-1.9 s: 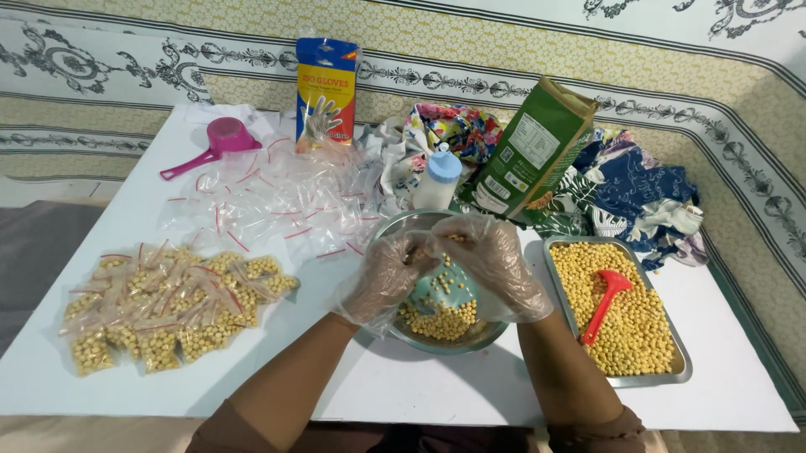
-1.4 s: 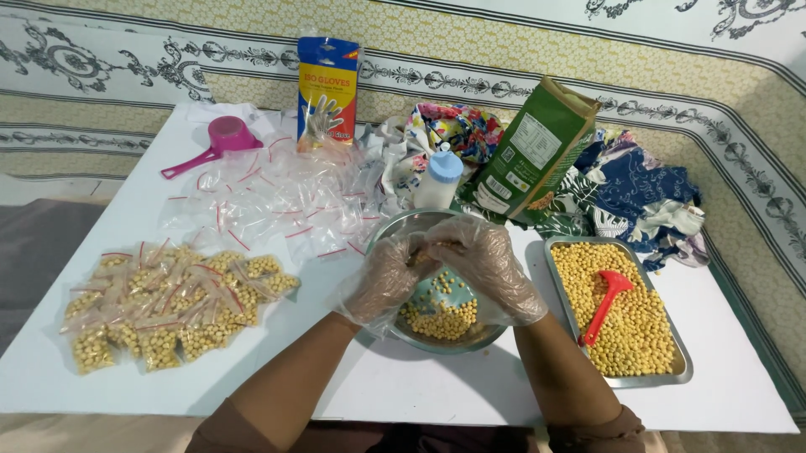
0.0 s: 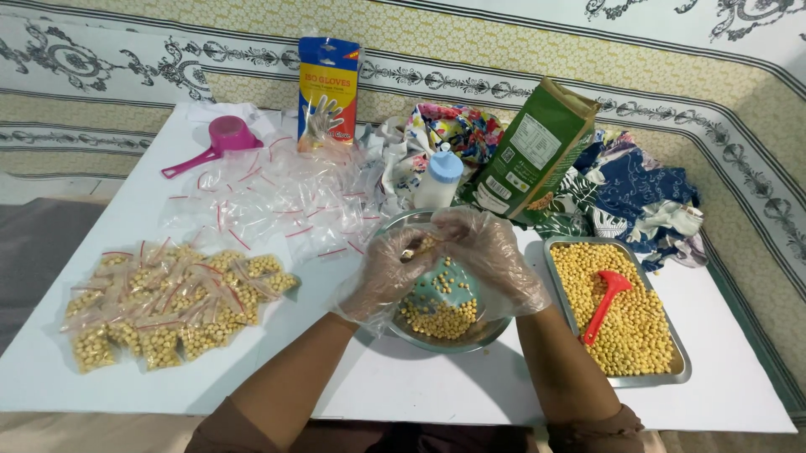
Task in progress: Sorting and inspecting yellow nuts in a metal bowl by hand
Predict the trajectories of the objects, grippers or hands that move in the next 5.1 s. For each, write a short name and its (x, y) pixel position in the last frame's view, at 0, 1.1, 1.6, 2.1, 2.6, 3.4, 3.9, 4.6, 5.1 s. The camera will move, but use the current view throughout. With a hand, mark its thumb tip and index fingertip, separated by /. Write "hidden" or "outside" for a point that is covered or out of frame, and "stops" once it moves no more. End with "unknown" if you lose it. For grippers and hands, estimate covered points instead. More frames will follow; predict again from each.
small clear zip bag of yellow nuts: (414, 253) (416, 253) (416, 254) (416, 255) (415, 256) (407, 255) (306, 295) (260, 305) (256, 314)
left hand: (445, 248)/(438, 234) (439, 253)/(434, 247) (438, 253)/(436, 248) (432, 253)/(433, 250) (433, 251)/(429, 250) (412, 249)/(416, 243) (291, 311)/(286, 301) (231, 309)/(225, 310) (307, 244)/(299, 230)
right hand: (432, 252)/(428, 218) (437, 253)/(431, 226) (432, 253)/(429, 229) (428, 253)/(422, 240) (436, 248)/(429, 237) (415, 257)/(416, 246) (305, 296)/(306, 287) (254, 301)/(260, 292) (322, 224)/(318, 219)

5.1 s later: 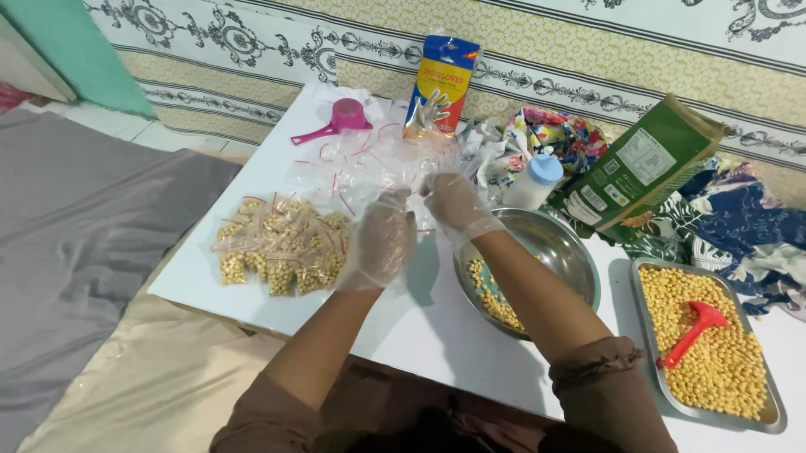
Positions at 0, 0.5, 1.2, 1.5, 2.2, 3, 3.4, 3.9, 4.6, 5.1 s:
small clear zip bag with red seal: hidden (418, 198) (520, 227) (530, 240) (524, 242) (519, 244) (520, 247) (515, 243) (506, 241) (502, 246)
left hand: (417, 216)/(412, 202) (414, 192)/(407, 196) (538, 255)/(546, 202) (539, 268)/(541, 210) (525, 259)/(520, 227) (504, 253)/(503, 241) (526, 274)/(527, 222) (530, 264)/(523, 225) (532, 250)/(524, 208) (519, 259)/(517, 225)
right hand: (427, 202)/(424, 198) (424, 211)/(420, 200) (530, 237)/(526, 215) (532, 240)/(532, 216) (520, 246)/(524, 216) (542, 243)/(539, 222) (522, 255)/(516, 221) (537, 237)/(543, 231) (502, 319)/(504, 285) (513, 306)/(505, 302)

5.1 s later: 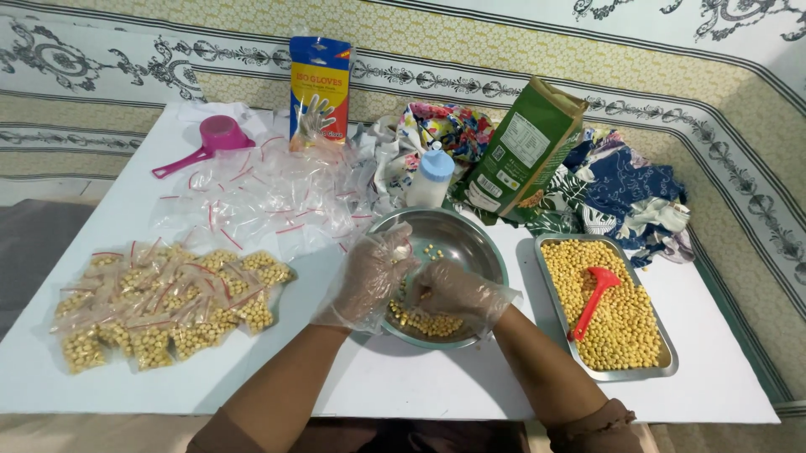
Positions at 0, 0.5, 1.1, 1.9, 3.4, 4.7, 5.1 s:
left hand: (419, 263)/(410, 228) (430, 263)/(418, 235) (437, 258)/(428, 228) (417, 243)/(402, 213) (422, 252)/(411, 218) (439, 259)/(426, 239) (447, 256)/(434, 225)
right hand: (420, 313)/(413, 311) (421, 244)/(414, 236) (410, 246)/(401, 234) (421, 272)/(431, 264) (408, 317)/(408, 307) (414, 244)/(406, 230) (413, 239)/(407, 225)

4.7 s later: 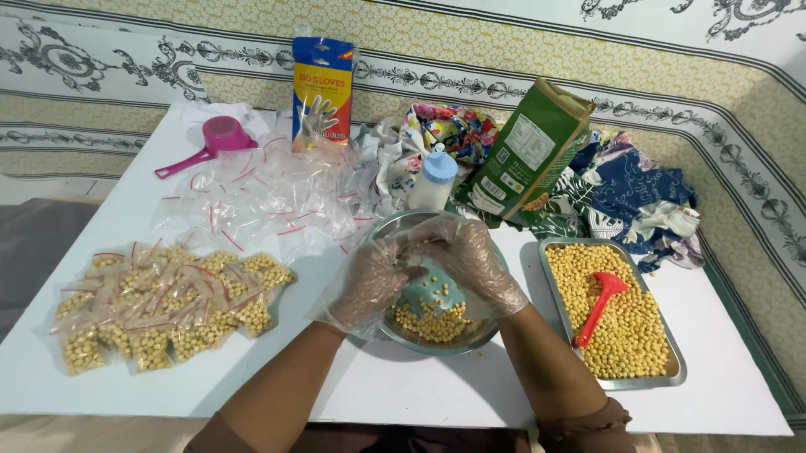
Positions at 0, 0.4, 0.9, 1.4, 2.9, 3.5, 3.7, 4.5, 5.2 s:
left hand: (438, 265)/(426, 244) (447, 262)/(434, 230) (430, 261)/(417, 216) (431, 256)/(415, 218) (433, 270)/(425, 247) (424, 262)/(416, 234) (423, 260)/(415, 230) (420, 253)/(411, 225) (423, 264)/(421, 244)
right hand: (413, 249)/(405, 235) (412, 244)/(406, 230) (418, 229)/(408, 226) (415, 244)/(407, 226) (423, 244)/(417, 224) (430, 279)/(437, 260) (427, 300)/(435, 281) (437, 334)/(441, 304) (431, 291)/(427, 284)

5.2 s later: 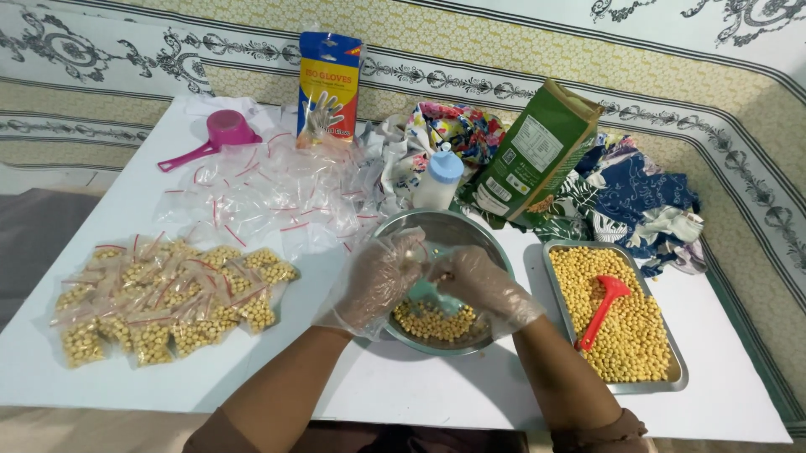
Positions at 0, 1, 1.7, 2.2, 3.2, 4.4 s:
handful of yellow nuts: (443, 277) (444, 252) hidden hidden hidden (448, 247)
left hand: (428, 264)/(425, 243) (432, 272)/(422, 251) (441, 274)/(419, 257) (431, 254)/(426, 232) (425, 245)/(418, 223) (435, 269)/(430, 250)
right hand: (435, 291)/(430, 284) (425, 259)/(418, 240) (438, 245)/(421, 225) (438, 245)/(433, 228) (401, 322)/(417, 299) (414, 249)/(415, 238)

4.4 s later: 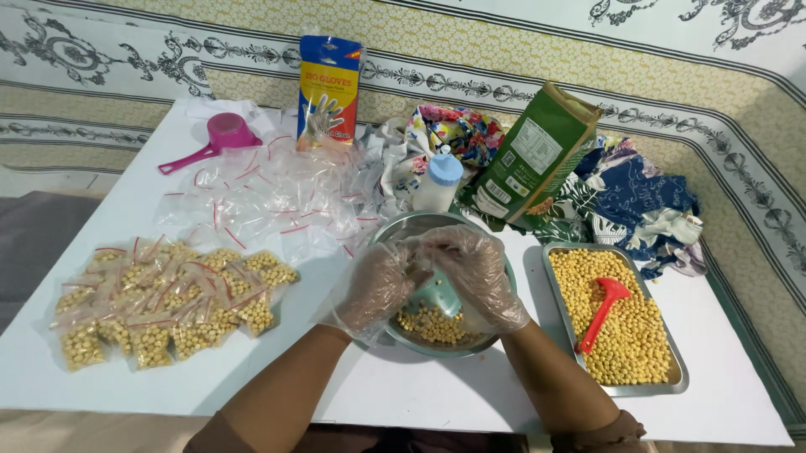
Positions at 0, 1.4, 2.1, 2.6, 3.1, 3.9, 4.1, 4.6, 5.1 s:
handful of yellow nuts: (447, 249) hidden hidden (426, 308) (455, 248) stops
left hand: (435, 271)/(430, 252) (419, 255)/(420, 238) (425, 255)/(419, 226) (421, 253)/(419, 235) (434, 258)/(431, 240) (433, 274)/(420, 261) (432, 277)/(421, 267) (444, 264)/(430, 252) (436, 271)/(425, 257)
right hand: (413, 251)/(415, 241) (444, 257)/(458, 249) (431, 342)/(419, 310) (416, 320)/(433, 313) (437, 258)/(433, 241) (431, 254)/(431, 233) (437, 250)/(429, 232) (424, 253)/(425, 230) (426, 254)/(417, 230)

